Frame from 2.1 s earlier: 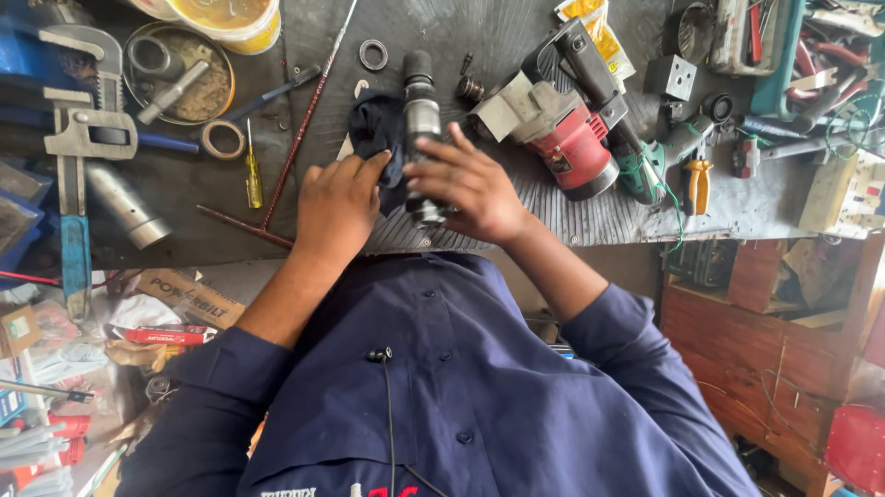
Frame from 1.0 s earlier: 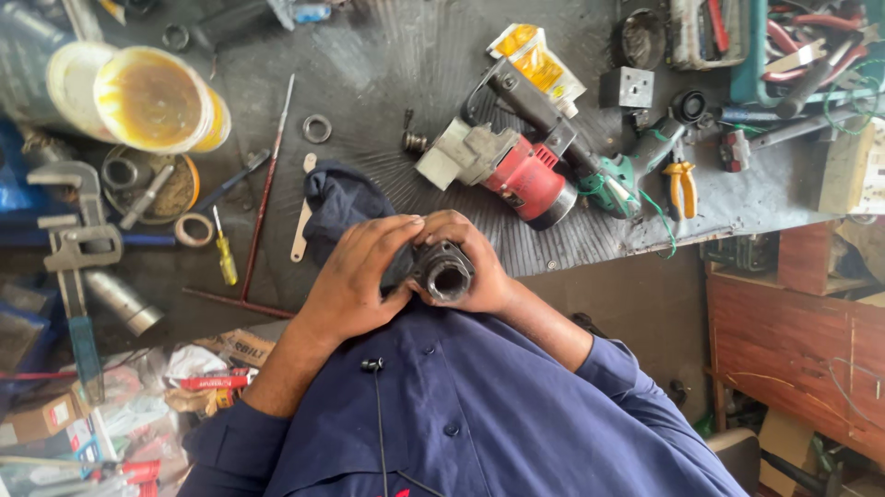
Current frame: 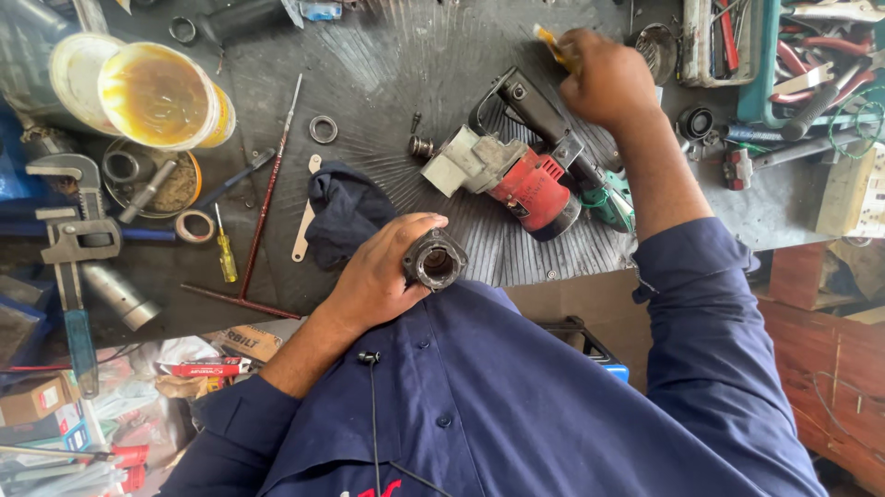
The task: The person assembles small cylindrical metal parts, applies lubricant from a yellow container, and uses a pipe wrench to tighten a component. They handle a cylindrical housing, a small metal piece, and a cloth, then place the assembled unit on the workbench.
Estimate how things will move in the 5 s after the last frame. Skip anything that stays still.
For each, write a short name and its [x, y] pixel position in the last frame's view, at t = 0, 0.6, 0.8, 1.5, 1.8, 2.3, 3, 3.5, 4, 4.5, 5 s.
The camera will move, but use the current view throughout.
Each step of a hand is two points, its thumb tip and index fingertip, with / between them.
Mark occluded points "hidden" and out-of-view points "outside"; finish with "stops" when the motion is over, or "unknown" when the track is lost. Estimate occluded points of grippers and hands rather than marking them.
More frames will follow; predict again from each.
black cylindrical metal housing: [434, 260] [444, 260] [385, 294] stops
yellow grease pouch: [556, 48] [514, 171] [499, 175] [448, 131] [448, 149] [455, 166] [462, 170] [441, 198] [438, 203] [507, 128] [588, 73]
left hand: [440, 279]/[436, 220] [439, 283]/[428, 205] [425, 279]/[407, 205] [433, 170]/[411, 170] [430, 179]/[412, 191] [421, 193]/[412, 179] [429, 215]/[410, 202] [420, 199]/[418, 198] [418, 196]/[420, 181] [411, 198]/[408, 168] [293, 169]/[334, 130]
right hand: [575, 78]/[574, 41] [528, 185]/[528, 163] [508, 181]/[507, 166] [430, 159]/[425, 149] [428, 159]/[428, 152] [412, 182]/[413, 158] [449, 168]/[442, 149] [436, 189]/[434, 182] [429, 192]/[429, 186] [521, 103]/[524, 89] [435, 271]/[399, 247]

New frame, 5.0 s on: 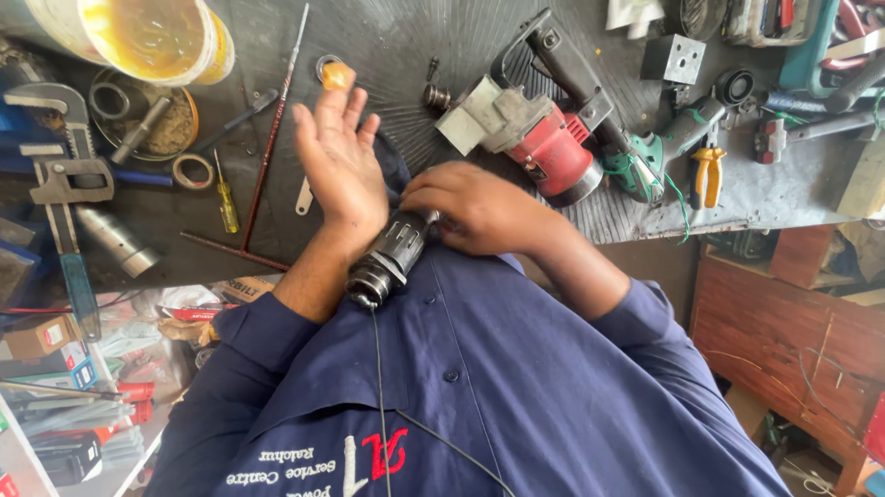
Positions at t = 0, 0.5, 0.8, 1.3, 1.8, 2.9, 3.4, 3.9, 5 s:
black cylindrical metal housing: [397, 251] [468, 201] [488, 229] [482, 233] [501, 265] [514, 303] [576, 295] [554, 256] [524, 258]
left hand: [300, 112]/[344, 71] [315, 133]/[334, 49] [457, 300]/[436, 185] [422, 258]/[481, 237] [471, 324]/[459, 263] [489, 350]/[478, 296] [513, 350]/[559, 289] [529, 317]/[555, 253] [429, 118]/[427, 91]
right hand: [447, 231]/[411, 204] [444, 219]/[443, 170] [445, 224]/[457, 182] [446, 245]/[448, 190] [450, 264]/[445, 213] [466, 285]/[450, 259] [503, 266]/[481, 240] [499, 250]/[509, 213] [517, 239]/[576, 197]

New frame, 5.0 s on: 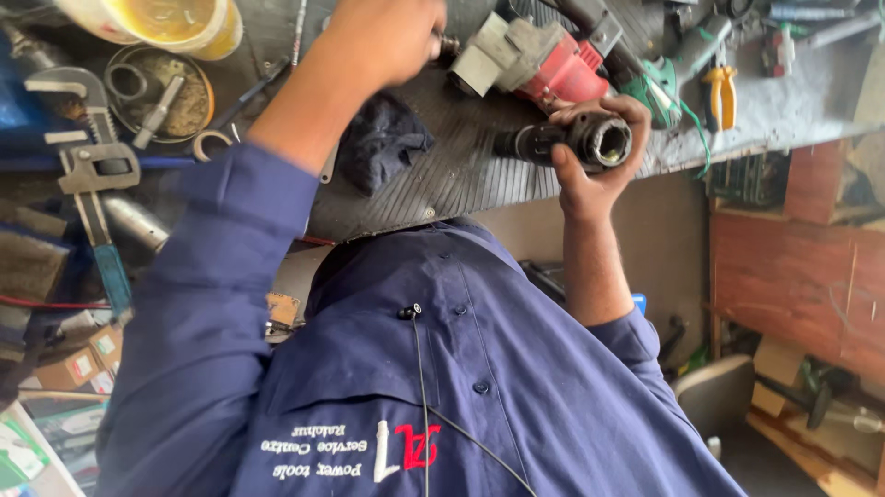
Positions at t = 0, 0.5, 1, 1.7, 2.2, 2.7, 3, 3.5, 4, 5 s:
black cylindrical metal housing: [574, 141] [554, 162] [571, 149] [553, 146] [566, 151] [528, 158] [523, 162] [525, 160] [529, 158] [535, 161]
metal piston with connecting rod: [445, 48] [444, 35] [442, 20] [377, 76] [479, 59] [671, 141] [650, 153] [637, 148] [672, 134] [675, 136]
right hand: [552, 153]/[606, 102] [528, 169]/[573, 135] [544, 161]/[578, 118] [524, 174]/[542, 115] [530, 176]/[551, 123] [496, 189]/[517, 128] [490, 202]/[512, 133] [494, 191]/[512, 131] [497, 202]/[507, 127] [491, 201]/[515, 125]

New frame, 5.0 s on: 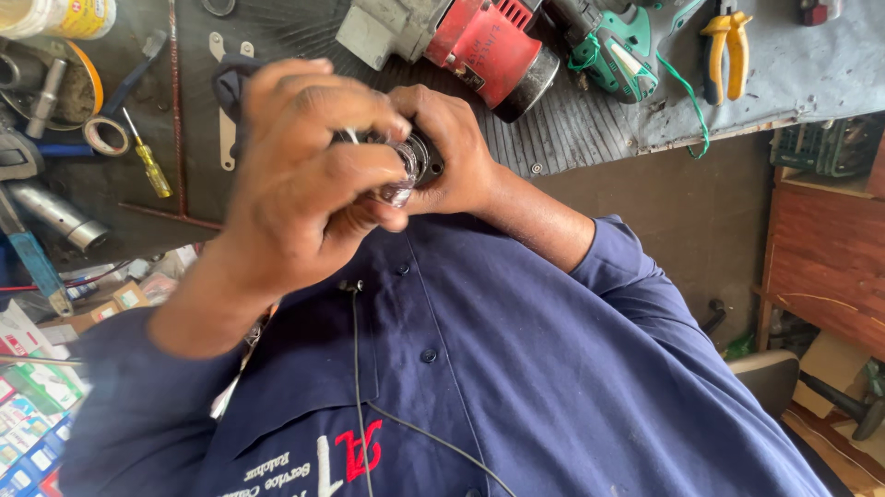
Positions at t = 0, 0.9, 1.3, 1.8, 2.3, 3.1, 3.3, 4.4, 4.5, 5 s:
black cylindrical metal housing: [419, 157] hidden hidden [413, 149] [409, 157] [405, 157] [407, 155] [426, 174] [434, 177] [433, 164]
metal piston with connecting rod: [398, 173] hidden hidden [381, 137] [409, 156] [393, 162] [402, 160] [341, 205] [348, 200] [417, 188]
left hand: [421, 207]/[401, 165] [401, 181]/[414, 191] [403, 159]/[413, 183] [413, 175]/[358, 114] [440, 173]/[413, 144] [414, 191]/[377, 161] [424, 181]/[392, 154] [364, 261]/[307, 218] [371, 256]/[316, 210] [448, 231]/[414, 194]
right hand: [365, 206]/[389, 115] [373, 188]/[383, 134] [373, 197]/[384, 139] [374, 195]/[389, 113] [378, 198]/[388, 123] [368, 204]/[387, 125] [378, 214]/[386, 124] [390, 210]/[402, 139] [396, 213]/[408, 141] [392, 197]/[410, 136]

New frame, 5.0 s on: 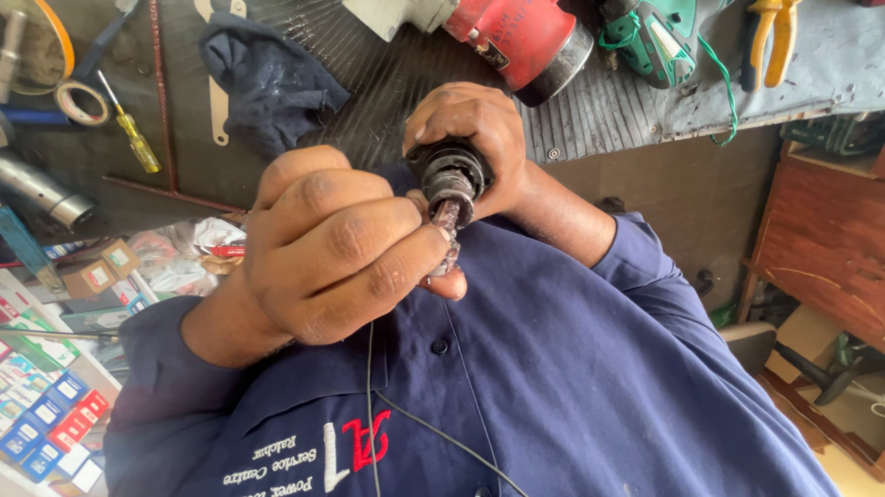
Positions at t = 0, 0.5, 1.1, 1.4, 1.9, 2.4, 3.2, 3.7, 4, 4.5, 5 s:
black cylindrical metal housing: [454, 167] [438, 168] [427, 167] [432, 170] [452, 183] [445, 171] [440, 170] [436, 168] [421, 171] stops
metal piston with connecting rod: [447, 217] [447, 206] [440, 205] [438, 212] [368, 246] [438, 219] [421, 206] [436, 206] [421, 213] [425, 214] [434, 220]
left hand: [479, 264]/[444, 226] [481, 243]/[445, 209] [476, 242]/[437, 210] [474, 238]/[431, 216] [406, 306]/[325, 266] [479, 276]/[439, 246] [426, 233]/[393, 192] [474, 248]/[437, 206] [440, 267]/[421, 224] [446, 259]/[424, 231] [461, 261]/[445, 238]
right hand: [408, 202]/[430, 137] [405, 215]/[419, 137] [393, 214]/[408, 137] [387, 204]/[415, 137] [408, 218]/[425, 143] [408, 213]/[420, 141] [395, 211]/[418, 141] [395, 220]/[416, 135] [385, 224]/[404, 142] [382, 221]/[402, 142] [385, 216]/[404, 142]

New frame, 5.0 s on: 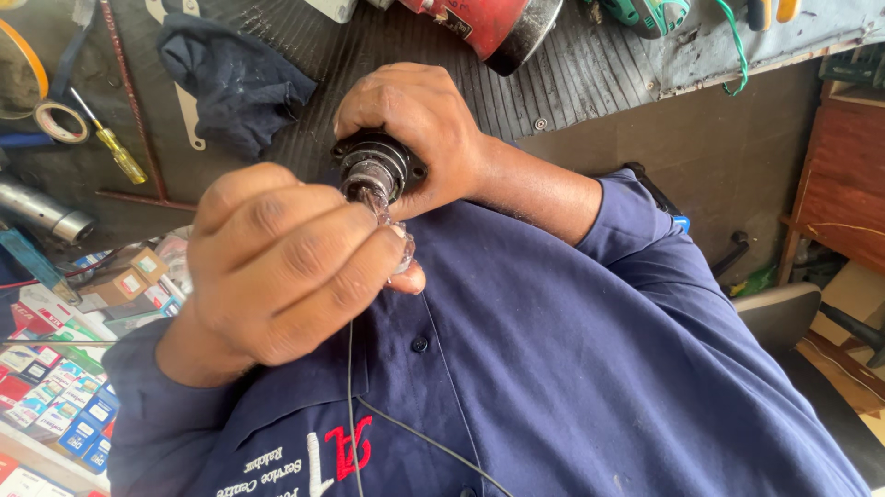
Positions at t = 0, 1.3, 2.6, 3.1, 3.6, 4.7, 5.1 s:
black cylindrical metal housing: [378, 160] [383, 124] [467, 77] [510, 60] [360, 43] [311, 38] [286, 36]
metal piston with connecting rod: [376, 210] [368, 173] [306, 31] hidden hidden hidden hidden
dark blue cloth: [235, 80] [235, 80] [235, 80] [239, 75] [94, 113] [231, 133] [239, 225]
left hand: [412, 250]/[386, 228] [400, 198]/[358, 177] outside [336, 62]/[296, 5] [114, 53]/[118, 22] [370, 100]/[356, 43] [326, 199]/[356, 177]
right hand: [347, 207]/[352, 128] [337, 180]/[345, 96] [408, 117]/[454, 26] [448, 110]/[498, 22] [363, 92]/[382, 31] [355, 11]/[350, 5] [370, 118]/[371, 90]

